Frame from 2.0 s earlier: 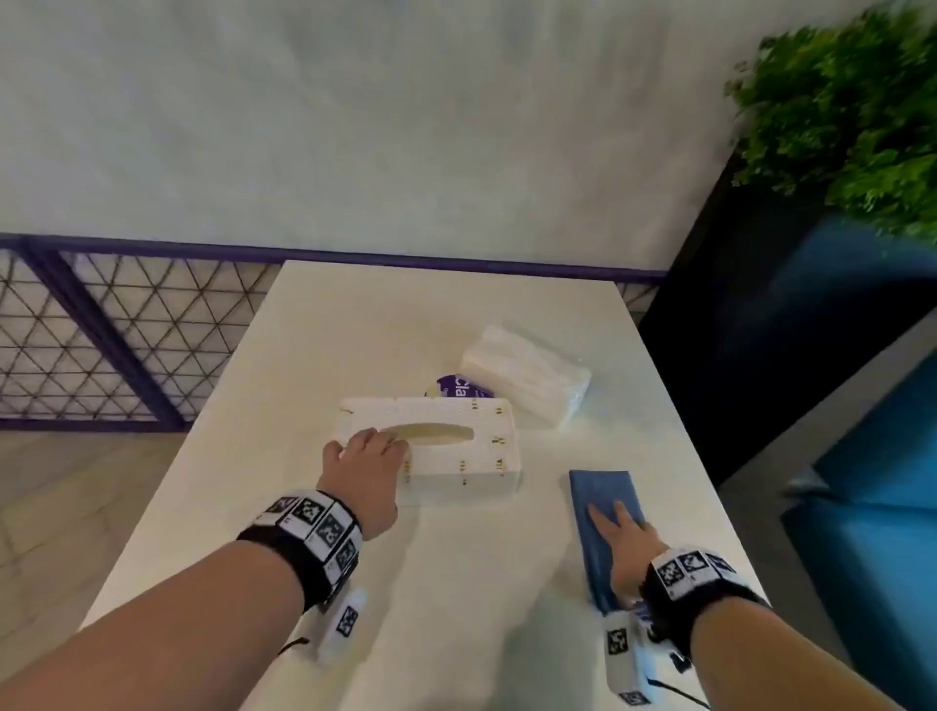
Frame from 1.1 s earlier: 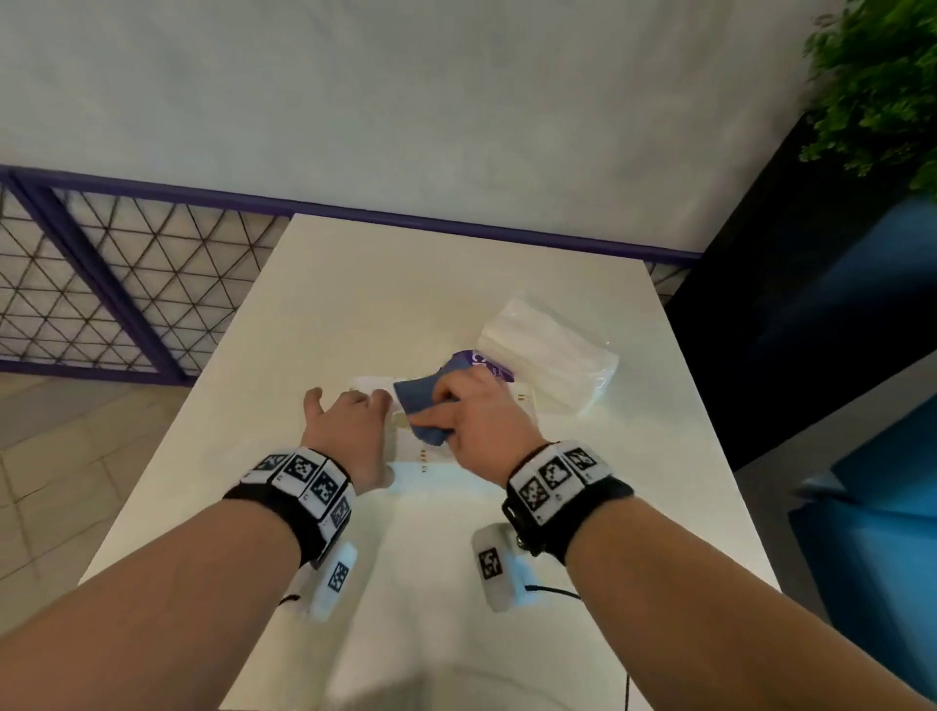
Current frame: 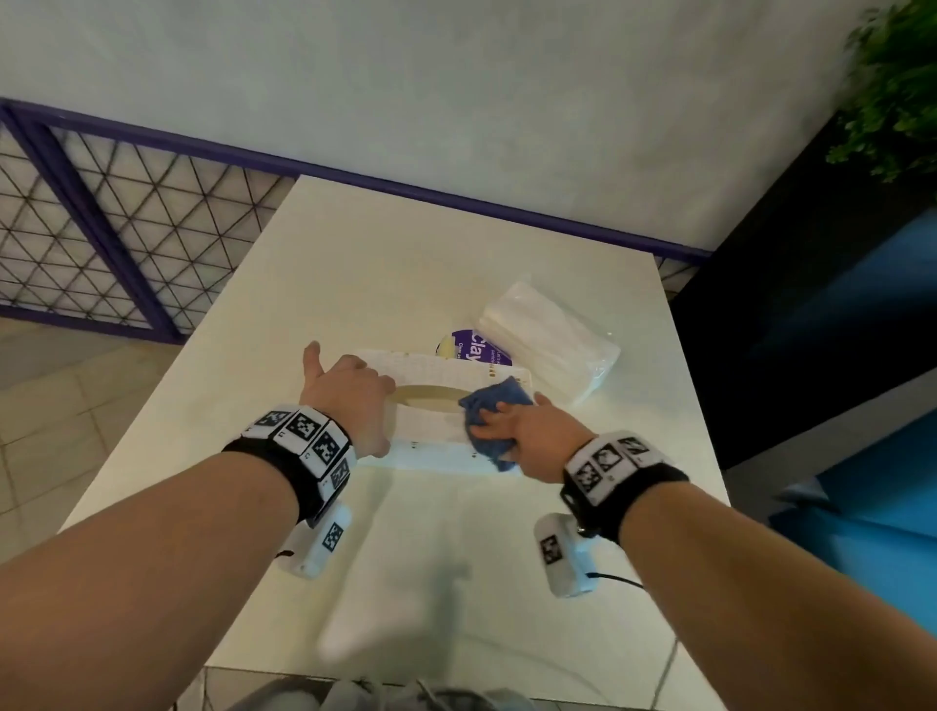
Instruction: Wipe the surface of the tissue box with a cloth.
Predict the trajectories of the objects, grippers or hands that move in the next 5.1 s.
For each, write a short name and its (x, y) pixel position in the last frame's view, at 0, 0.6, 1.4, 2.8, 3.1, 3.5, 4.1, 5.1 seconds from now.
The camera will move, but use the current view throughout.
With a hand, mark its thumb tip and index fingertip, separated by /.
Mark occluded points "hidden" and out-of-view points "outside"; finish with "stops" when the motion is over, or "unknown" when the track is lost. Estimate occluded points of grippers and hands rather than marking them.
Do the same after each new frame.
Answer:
white tissue box lid with oval slot: (435, 410) (445, 411) (438, 394) (436, 400) (463, 441) (461, 431) (459, 418) (458, 421)
blue cloth: (495, 418) (560, 430) (505, 414) (518, 444) (605, 431) (507, 455) (494, 457) (489, 455)
left hand: (384, 439)/(393, 386) (394, 442)/(403, 374) (427, 429)/(453, 417) (440, 440)/(460, 410) (433, 429)/(465, 434) (468, 504)/(444, 425) (463, 492)/(443, 424) (466, 501)/(442, 430)
right hand: (501, 454)/(471, 426) (569, 429)/(541, 410) (484, 437)/(484, 397) (514, 443)/(499, 433) (601, 407)/(590, 395) (501, 444)/(492, 408) (482, 484)/(486, 425) (488, 481)/(470, 439)

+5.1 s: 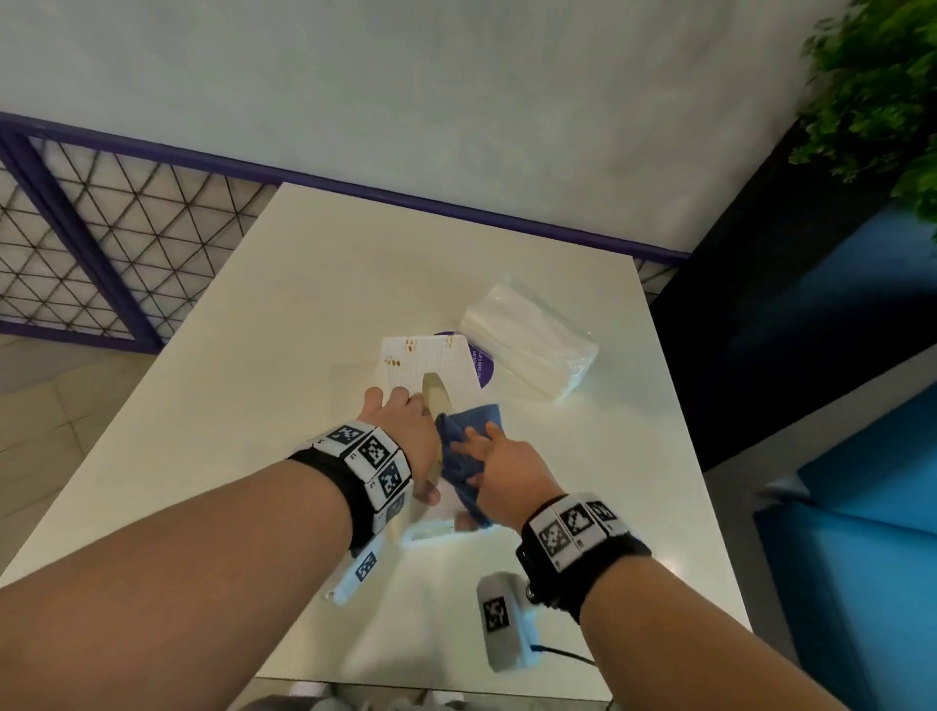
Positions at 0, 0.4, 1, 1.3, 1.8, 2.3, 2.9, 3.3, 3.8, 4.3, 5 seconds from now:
white tissue box lid with oval slot: (436, 419) (436, 448) (437, 435) (433, 438) (438, 441) (439, 437) (435, 448) (424, 437) (423, 440) (425, 444) (410, 447)
blue cloth: (467, 452) (545, 428) (474, 426) (480, 414) (493, 404) (482, 371) (452, 393) (496, 348) (473, 371) (495, 390) (463, 402)
left hand: (444, 498)/(421, 429) (383, 484)/(421, 397) (431, 497)/(421, 422) (432, 497)/(422, 421) (432, 494)/(424, 419) (429, 494)/(427, 407) (436, 489)/(426, 408) (413, 499)/(374, 415) (401, 504)/(374, 422) (378, 495)/(385, 392) (382, 487)/(369, 368)
right hand: (466, 477)/(449, 436) (556, 412)/(543, 395) (457, 446)/(471, 407) (453, 448)/(482, 404) (467, 429)/(502, 386) (484, 390)/(492, 345) (453, 411)/(446, 387) (507, 350)/(501, 331) (477, 387)/(470, 367) (509, 395)/(491, 364) (463, 420)/(448, 377)

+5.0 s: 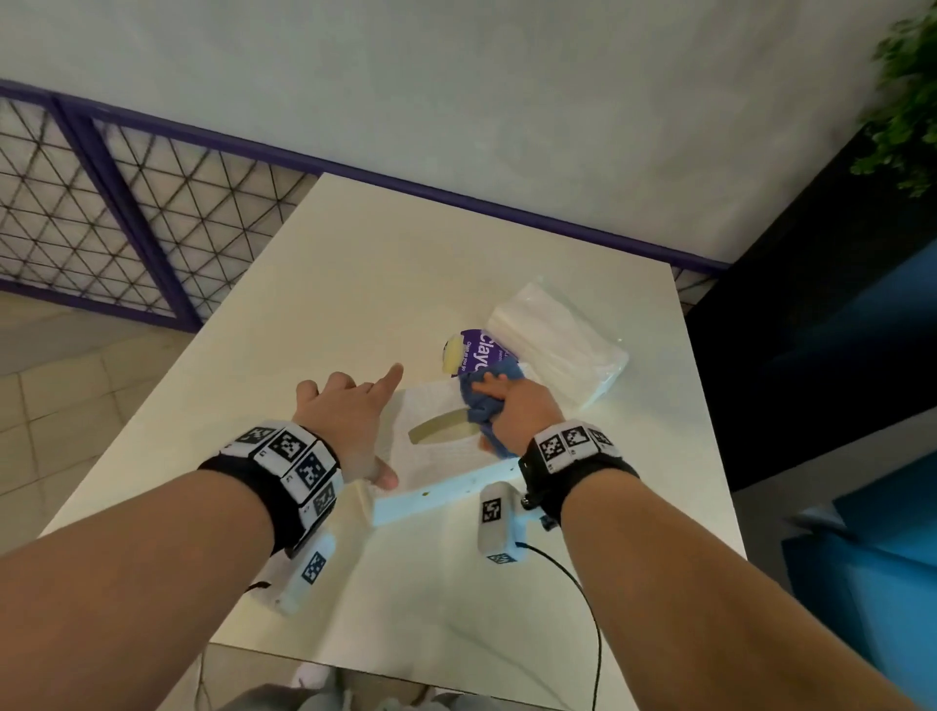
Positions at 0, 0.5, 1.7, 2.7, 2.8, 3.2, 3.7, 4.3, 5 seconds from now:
white tissue box lid with oval slot: (430, 441) (429, 442) (441, 439) (447, 435) (444, 434) (465, 434) (476, 397) (460, 395) (453, 324)
blue cloth: (486, 400) (471, 410) (498, 380) (535, 407) (501, 423) (610, 424) (574, 431) (525, 330) (458, 380)
left hand: (401, 479)/(396, 359) (403, 476)/(394, 366) (412, 476)/(403, 375) (416, 472)/(398, 399) (415, 473)/(399, 398) (437, 454)/(473, 421) (464, 387)/(487, 362) (452, 349)/(471, 324) (438, 331)/(443, 301)
right hand: (485, 419)/(473, 374) (480, 440)/(457, 392) (485, 417)/(492, 360) (517, 426)/(528, 397) (484, 439)/(491, 417) (625, 413)/(618, 399) (582, 421)/(586, 386) (500, 340)/(527, 288) (433, 393)/(459, 326)

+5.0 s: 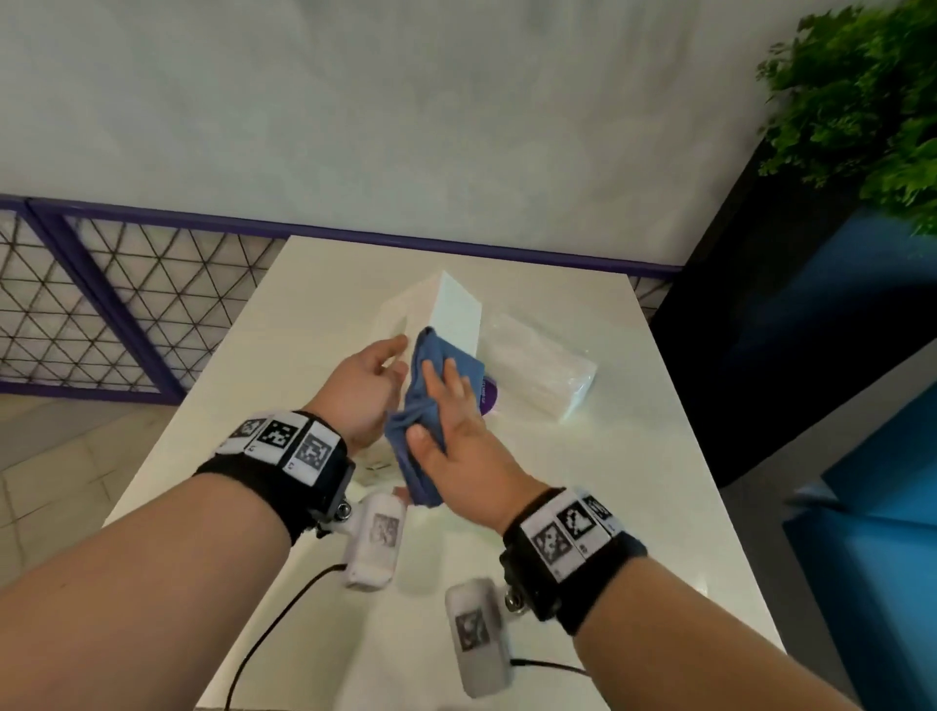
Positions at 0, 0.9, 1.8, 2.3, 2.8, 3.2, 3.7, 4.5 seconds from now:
white tissue box lid with oval slot: (420, 359) (427, 431) (426, 361) (438, 387) (449, 400) (459, 410) (460, 411) (465, 360)
blue cloth: (429, 410) (517, 393) (482, 340) (493, 348) (487, 363) (526, 389) (511, 422) (447, 356)
left hand: (405, 368)/(409, 340) (417, 418)/(437, 397) (437, 399)/(417, 340) (444, 417)/(430, 356) (443, 425)/(426, 365) (439, 453)/(423, 380) (451, 482)/(440, 336) (424, 420)/(386, 354)
right hand: (406, 426)/(424, 361) (498, 359)/(510, 380) (417, 364)/(416, 305) (420, 347)/(448, 298) (430, 348)/(467, 303) (529, 340)/(523, 370) (486, 382)/(495, 396) (400, 356)/(426, 308)

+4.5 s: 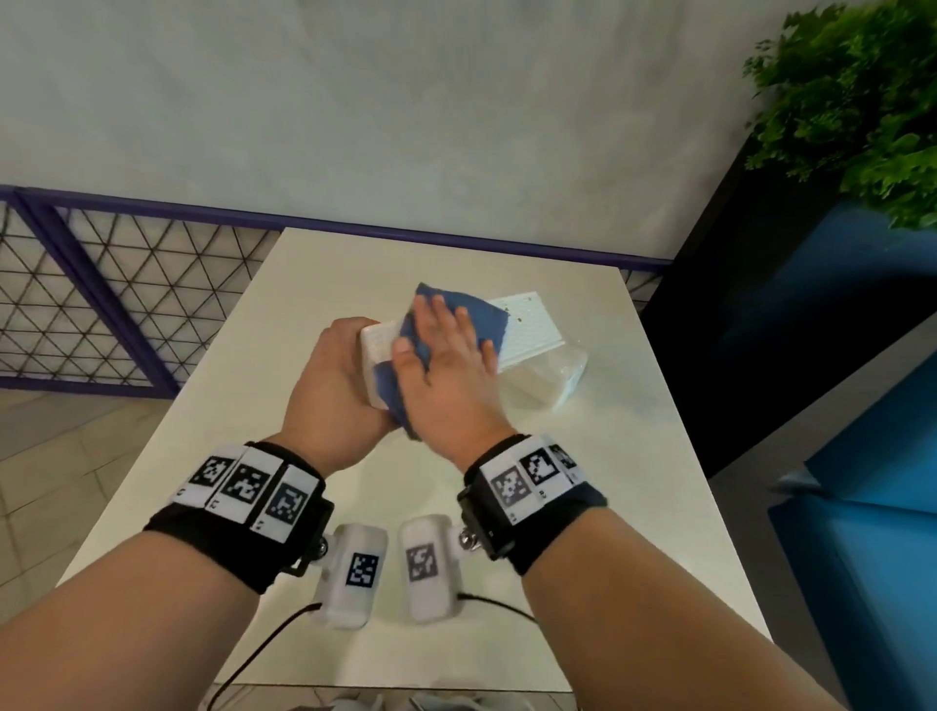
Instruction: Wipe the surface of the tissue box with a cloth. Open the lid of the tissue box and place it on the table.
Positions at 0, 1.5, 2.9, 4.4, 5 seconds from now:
white tissue box lid with oval slot: (461, 344) (440, 376) (422, 362) (378, 440) (395, 438)
blue cloth: (444, 340) (475, 350) (538, 367) (563, 550) (570, 553)
left hand: (422, 401)/(385, 339) (411, 429)/(394, 356) (377, 412)/(374, 338) (415, 504)/(446, 440) (411, 511)/(447, 469)
right hand: (399, 340)/(424, 295) (443, 338)/(477, 319) (539, 327)/(531, 337) (540, 529)/(554, 483) (517, 481)/(511, 418)

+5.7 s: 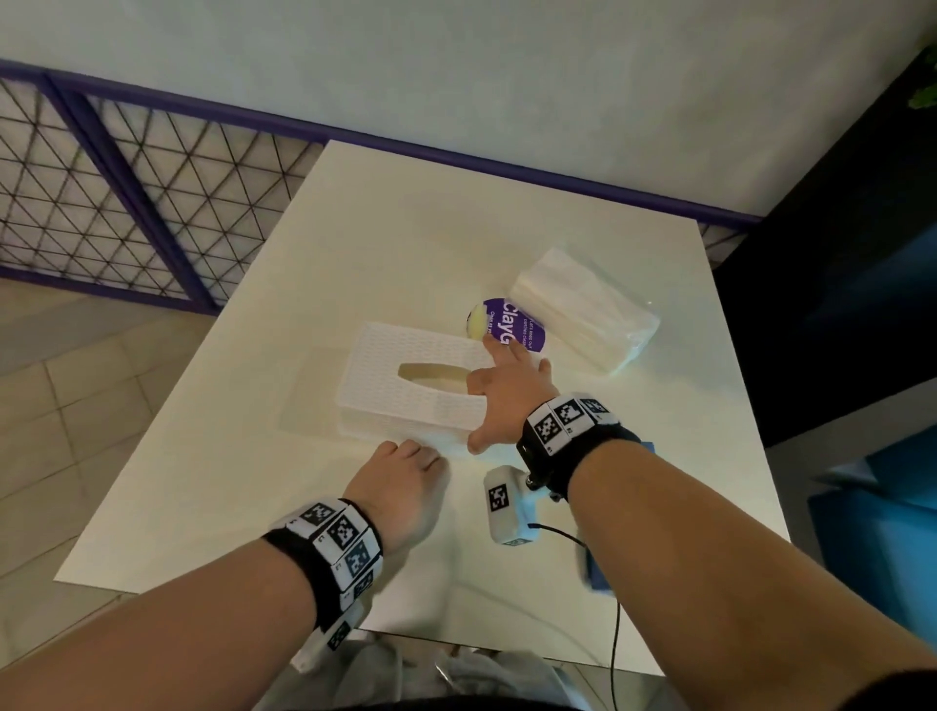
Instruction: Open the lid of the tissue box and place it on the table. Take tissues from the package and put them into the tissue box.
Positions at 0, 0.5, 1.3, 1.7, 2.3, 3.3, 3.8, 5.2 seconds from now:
white tissue box lid with oval slot: (432, 387) (447, 350) (407, 295) (392, 274) stops
plastic-wrapped pack of tissues: (584, 309) (584, 309) (584, 309) hidden hidden (285, 442) (291, 446) (276, 456)
white tissue box base tray: hidden (444, 420) (444, 420) (444, 420) (444, 420) (469, 409) (473, 394) (473, 394)
left hand: (430, 489)/(429, 483) (385, 479)/(411, 480) unknown
right hand: (471, 449)/(467, 389) (487, 398)/(489, 344) unknown

